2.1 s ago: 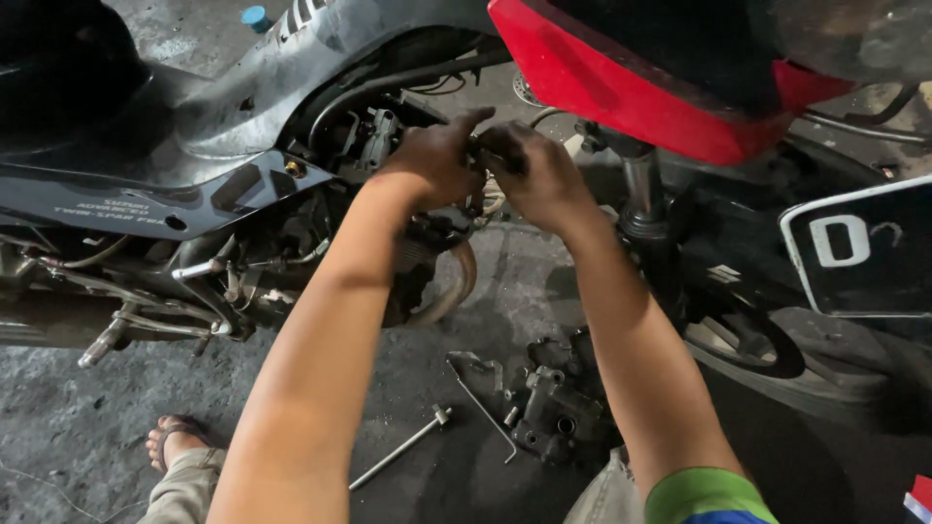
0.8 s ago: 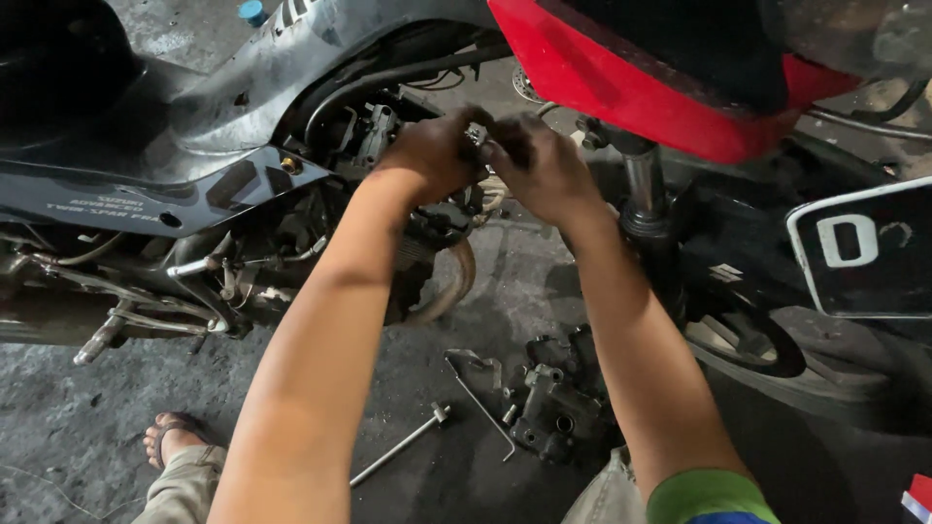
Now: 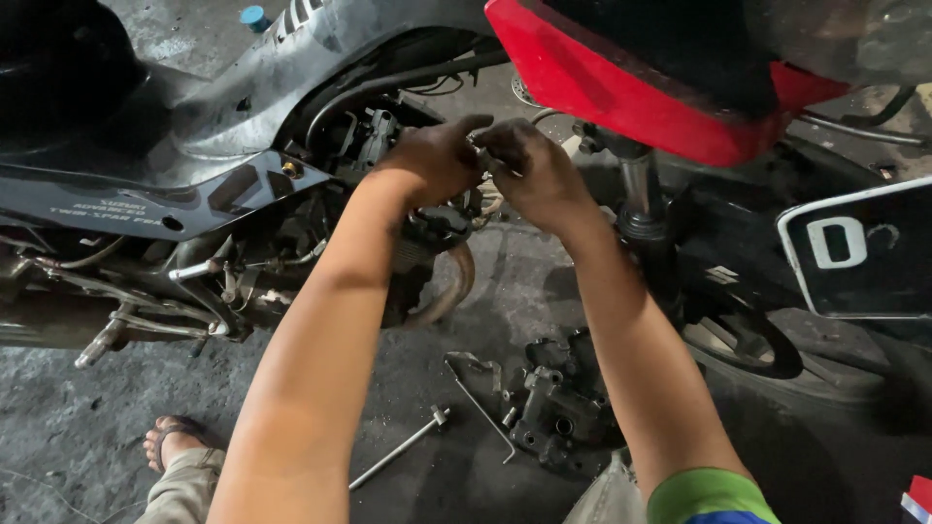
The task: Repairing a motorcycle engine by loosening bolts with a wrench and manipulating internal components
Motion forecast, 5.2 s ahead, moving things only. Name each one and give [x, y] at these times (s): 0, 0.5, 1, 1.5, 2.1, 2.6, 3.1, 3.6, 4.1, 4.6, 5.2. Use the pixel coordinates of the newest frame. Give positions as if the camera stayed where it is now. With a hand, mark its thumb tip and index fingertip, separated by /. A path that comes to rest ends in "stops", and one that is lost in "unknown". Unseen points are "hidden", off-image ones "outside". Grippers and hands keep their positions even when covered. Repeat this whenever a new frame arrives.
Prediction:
short chrome socket adapter: [475, 141] [472, 143] [474, 141] [478, 140] [482, 145] [490, 144] [501, 138] [500, 157] [483, 177] [449, 259] [501, 338]
small thin metal bit: hidden hidden hidden hidden hidden hidden hidden [473, 190] [453, 247] [451, 293] hidden
left hand: [476, 166]/[485, 127] [480, 165]/[482, 134] [477, 169]/[483, 132] [481, 171]/[488, 136] [476, 175]/[483, 136] [486, 173]/[485, 134] [490, 157]/[493, 118] [462, 167]/[472, 145] [439, 230]/[443, 203] [431, 289]/[431, 278] [448, 391]/[443, 392]
right hand: [484, 163]/[486, 142] [481, 164]/[482, 144] [481, 163]/[486, 147] [490, 165]/[492, 143] [496, 160]/[490, 138] [498, 154]/[491, 126] [513, 138]/[510, 117] [517, 152]/[501, 133] [496, 173]/[478, 157] [463, 259]/[441, 247] [492, 349]/[508, 341]

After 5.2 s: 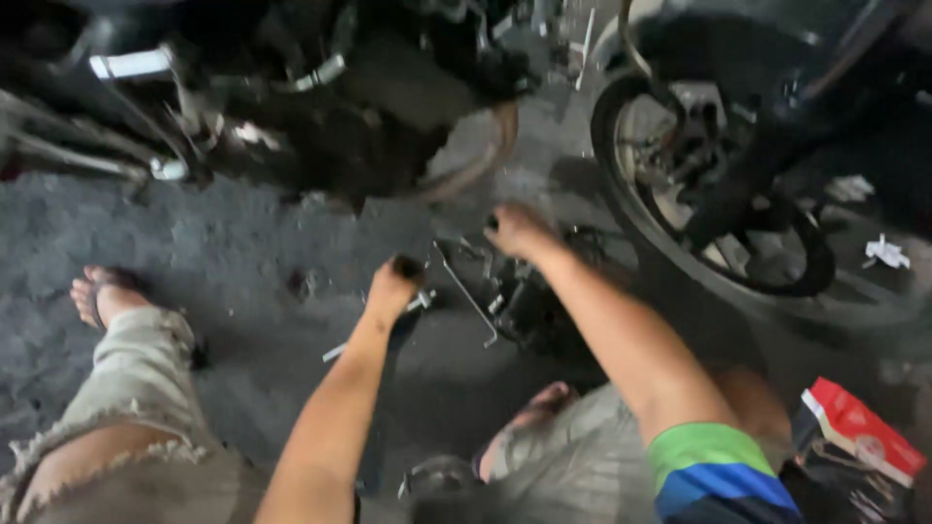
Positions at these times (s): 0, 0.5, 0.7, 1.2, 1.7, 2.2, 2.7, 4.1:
short chrome socket adapter: [492, 223] [516, 149] [532, 101] outside outside outside outside hidden
left hand: [424, 271]/[416, 271] [428, 234]/[424, 226] [423, 193]/[416, 188] [524, 46]/outside outside outside outside outside
right hand: [483, 233]/[498, 227] [466, 226]/[473, 219] [477, 233]/[479, 222] outside outside outside outside outside

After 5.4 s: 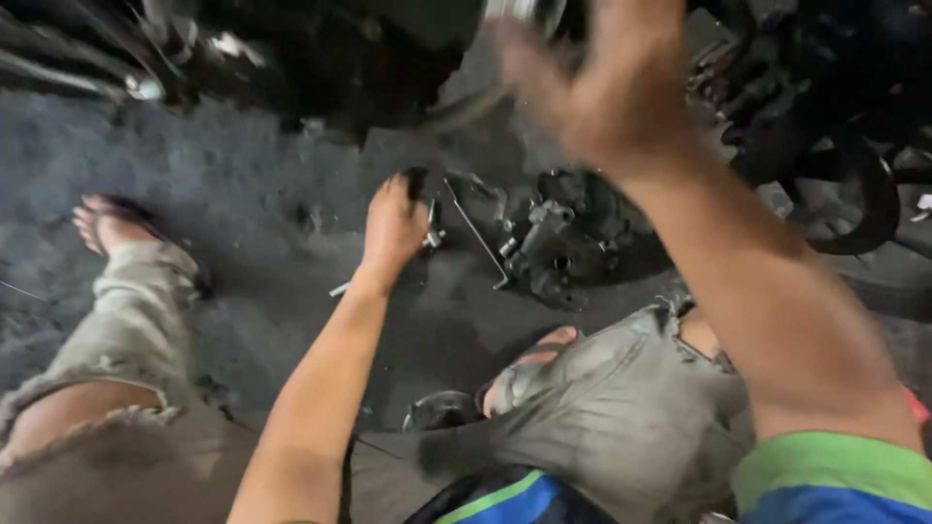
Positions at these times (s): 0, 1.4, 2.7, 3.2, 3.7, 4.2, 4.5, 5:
sliding T-handle wrench: [347, 287] [418, 177] [481, 146] outside outside outside outside outside
short chrome socket adapter: hidden [452, 156] outside hidden hidden hidden hidden hidden
left hand: [423, 201]/[422, 177] [395, 143]/[418, 159] outside outside outside outside outside outside

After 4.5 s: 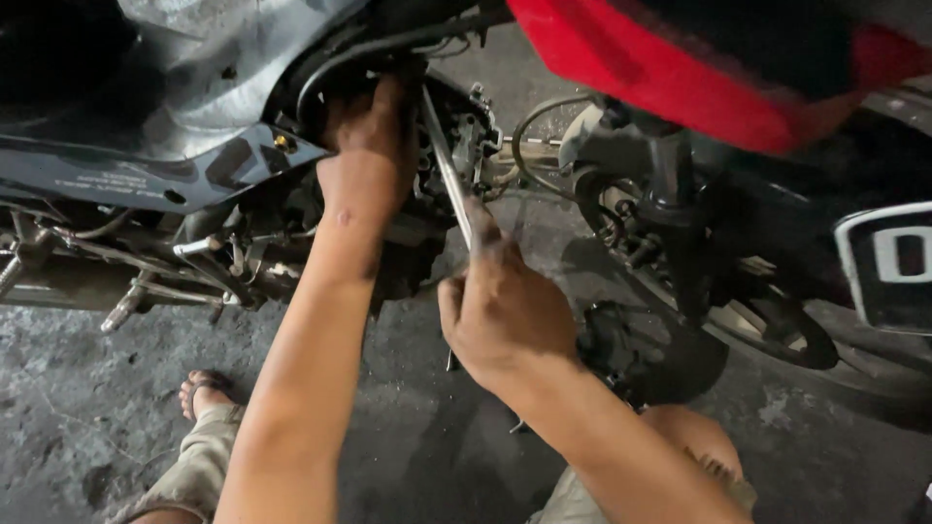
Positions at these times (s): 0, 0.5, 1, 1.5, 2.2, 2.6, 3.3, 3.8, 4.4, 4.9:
sliding T-handle wrench: [453, 189] [468, 185] [456, 180] [490, 153] [497, 140] [449, 173] [477, 159] [494, 144] [436, 210] [468, 208]
left hand: [401, 126]/[393, 95] [396, 139]/[399, 90] [400, 133]/[408, 84] [396, 122]/[402, 93] [401, 139]/[397, 85] [419, 145]/[383, 82] [393, 126]/[387, 82] [397, 128]/[398, 80] [415, 117]/[421, 68] [418, 114]/[422, 64]
right hand: [466, 271]/[478, 206] [486, 247]/[493, 205] [460, 231]/[480, 196] [511, 190]/[527, 162] [520, 176]/[538, 158] [450, 227]/[451, 182] [509, 216]/[502, 202] [536, 211]/[550, 188] [409, 281]/[414, 259] [457, 261]/[454, 225]

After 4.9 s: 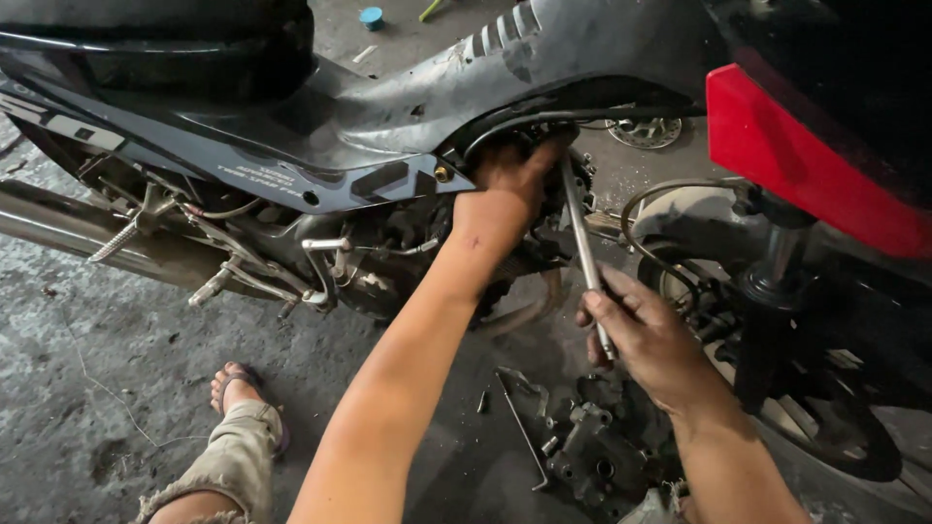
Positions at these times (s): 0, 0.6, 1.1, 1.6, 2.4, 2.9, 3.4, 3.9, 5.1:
sliding T-handle wrench: [585, 255] [545, 255] [542, 238] [606, 227] [614, 212] [572, 245] [616, 223] [552, 255] [542, 242]
left hand: [545, 169]/[560, 131] [532, 164]/[532, 160] [515, 188]/[531, 141] [530, 193]/[533, 144] [533, 181]/[544, 147] [541, 177]/[548, 131] [539, 182]/[545, 140] [532, 180]/[548, 143] [522, 201]/[532, 149]
right hand: [591, 296]/[582, 266] [548, 295]/[538, 258] [570, 277]/[539, 241] [633, 291]/[622, 270] [646, 271]/[655, 254] [582, 314]/[594, 280] [642, 275]/[651, 264] [553, 315]/[537, 278] [559, 283]/[553, 233]

